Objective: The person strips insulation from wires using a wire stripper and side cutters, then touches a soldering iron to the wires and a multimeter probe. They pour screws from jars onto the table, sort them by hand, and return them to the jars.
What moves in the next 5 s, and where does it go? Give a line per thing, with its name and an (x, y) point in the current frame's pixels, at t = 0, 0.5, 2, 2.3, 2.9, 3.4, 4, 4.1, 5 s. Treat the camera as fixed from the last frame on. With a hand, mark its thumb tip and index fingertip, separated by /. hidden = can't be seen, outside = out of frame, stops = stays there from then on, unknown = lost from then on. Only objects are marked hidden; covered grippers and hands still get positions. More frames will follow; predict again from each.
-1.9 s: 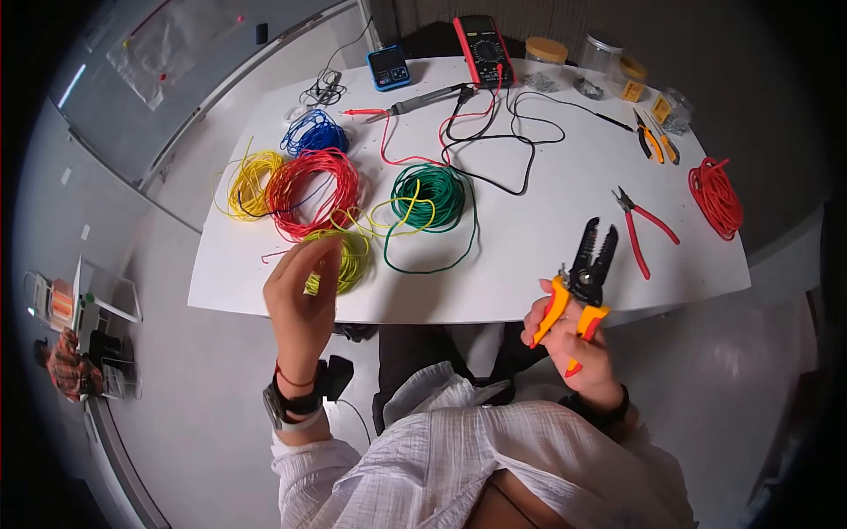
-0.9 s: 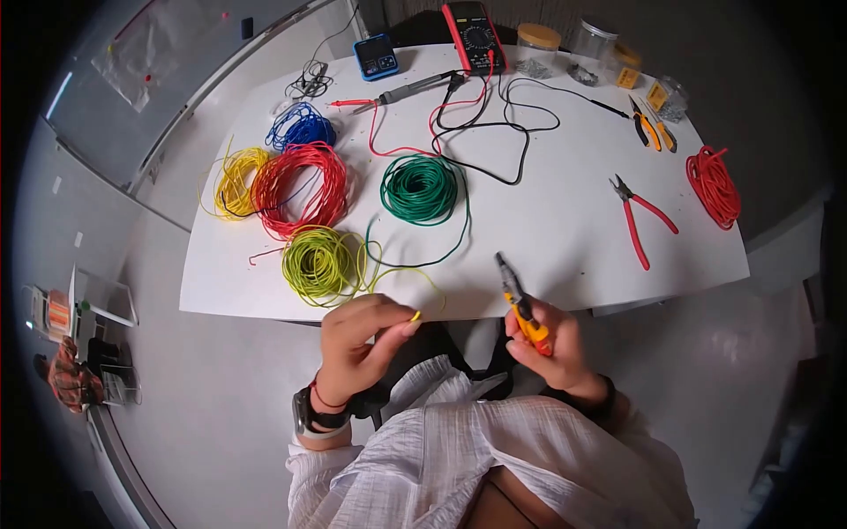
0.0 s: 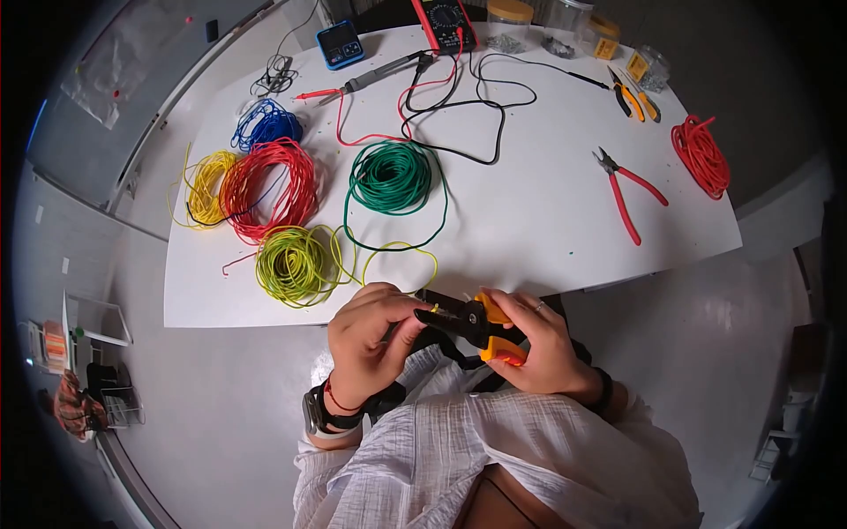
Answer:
left hand: (428, 318)/(422, 309) (433, 330)/(432, 314) (432, 323)/(427, 311) (433, 328)/(425, 315) (433, 326)/(424, 318) (436, 329)/(429, 325) (436, 318)/(430, 325) (434, 317)/(424, 326) (423, 313)/(426, 318)
right hand: (491, 355)/(490, 289) (495, 359)/(496, 291) (499, 356)/(502, 289) (499, 357)/(500, 292) (496, 362)/(497, 301) (495, 363)/(495, 313) (494, 377)/(468, 353) (500, 378)/(466, 359) (499, 361)/(475, 320)

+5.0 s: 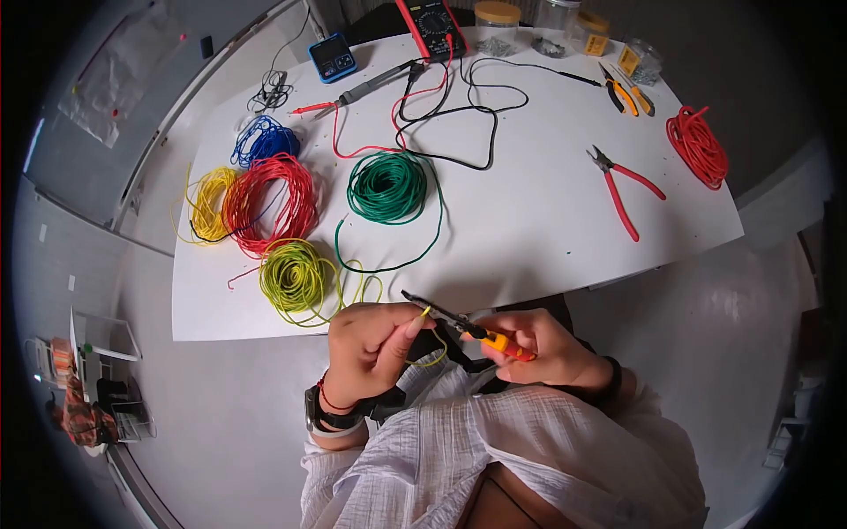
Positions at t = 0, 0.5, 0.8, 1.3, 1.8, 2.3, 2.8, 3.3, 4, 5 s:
wire stripper with orange handles: (479, 332) (487, 330) (644, 233) (711, 265) (628, 259) (555, 295) (514, 323) (397, 404) (520, 211) (275, 171)
left hand: (420, 319)/(423, 323) (396, 308)/(406, 316) (363, 298)/(377, 295) (351, 302)/(334, 274) (169, 236)/(167, 224) (216, 294)/(210, 269) (236, 296)/(233, 285) (232, 304)/(224, 293) (193, 199)/(186, 183) (220, 197)/(226, 184)
right hand: (498, 363)/(472, 324) (516, 338)/(511, 291) (620, 283)/(620, 215) (683, 281)/(688, 225) (595, 302)/(588, 241) (528, 339)/(522, 286) (497, 369)/(483, 316) (425, 421)/(369, 374) (511, 295)/(469, 222) (294, 199)/(277, 143)

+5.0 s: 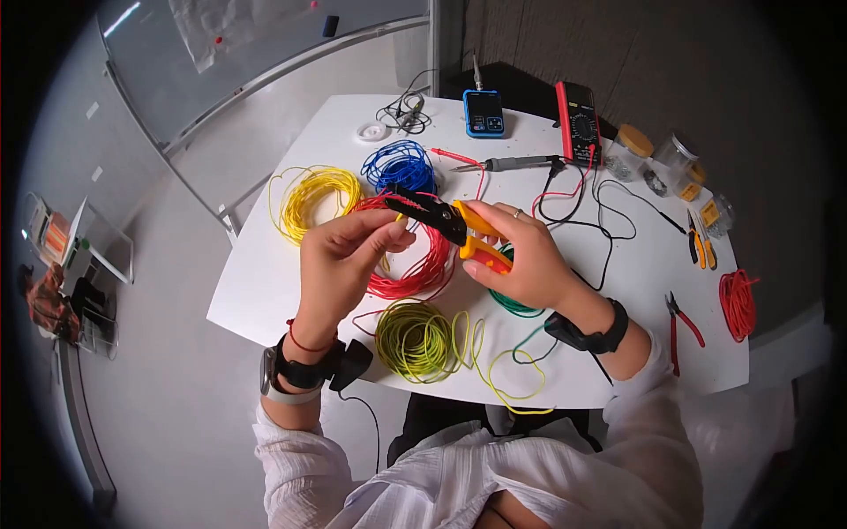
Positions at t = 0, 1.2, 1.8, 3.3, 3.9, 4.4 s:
wire stripper with orange handles: (457, 229) (453, 241) (453, 245) (451, 249) (454, 246) (449, 241)
left hand: (397, 229)/(402, 215) (401, 233)/(409, 227) (400, 235)/(408, 232) (395, 231)/(404, 237) (394, 226)/(407, 242) (388, 214)/(402, 238)
right hand: (468, 267)/(468, 200) (472, 281)/(470, 215) (468, 287)/(465, 222) (481, 291)/(455, 240) (476, 279)/(457, 245) (488, 297)/(443, 274)

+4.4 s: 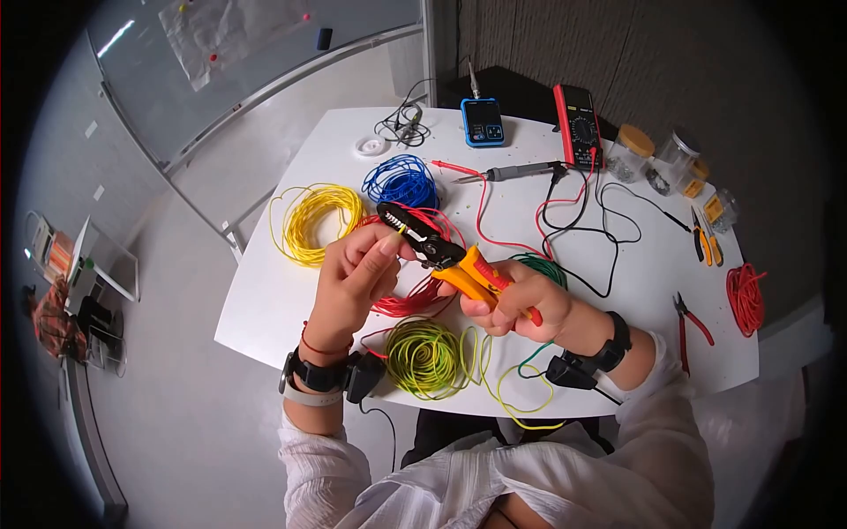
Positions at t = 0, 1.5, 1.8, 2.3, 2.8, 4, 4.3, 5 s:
wire stripper with orange handles: (453, 259) (452, 268) (451, 269) (449, 271) (453, 263) (471, 244) (619, 132) (562, 207)
left hand: (389, 236)/(405, 258) (395, 256)/(416, 269) (397, 257)/(406, 276) (397, 261)/(411, 272) (399, 256)/(413, 256) (407, 245)/(422, 247) (367, 240)/(379, 256) (379, 244)/(400, 241)
right hand: (495, 314)/(449, 293) (486, 307)/(464, 247) (477, 308)/(465, 243) (469, 309)/(466, 255) (485, 295)/(481, 237) (505, 256)/(502, 211) (593, 184)/(577, 153) (602, 276)/(519, 250)

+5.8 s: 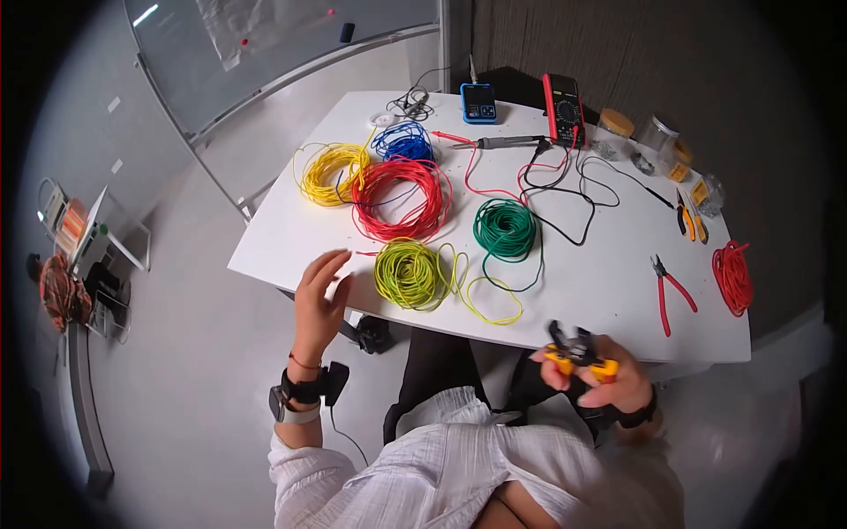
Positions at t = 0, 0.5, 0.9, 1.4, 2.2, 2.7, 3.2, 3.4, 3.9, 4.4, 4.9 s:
wire stripper with orange handles: (577, 357) (493, 368) (434, 318) (436, 288) (424, 287) stops
left hand: (344, 277)/(348, 256) (363, 263)/(368, 252) (363, 267)/(362, 257) (373, 265)/(373, 255) (385, 277)/(384, 270) (381, 273)/(383, 268) (384, 275)/(383, 270) (383, 277)/(382, 271) (383, 280)/(381, 273) (385, 278)/(387, 271) (383, 273)/(387, 268)
right hand: (586, 406)/(539, 357) (499, 407)/(480, 361) (443, 353)/(449, 302) (440, 319)/(452, 275) (430, 319)/(443, 268) (428, 321)/(441, 265) (426, 319)/(440, 264) (426, 321)/(442, 267) stops

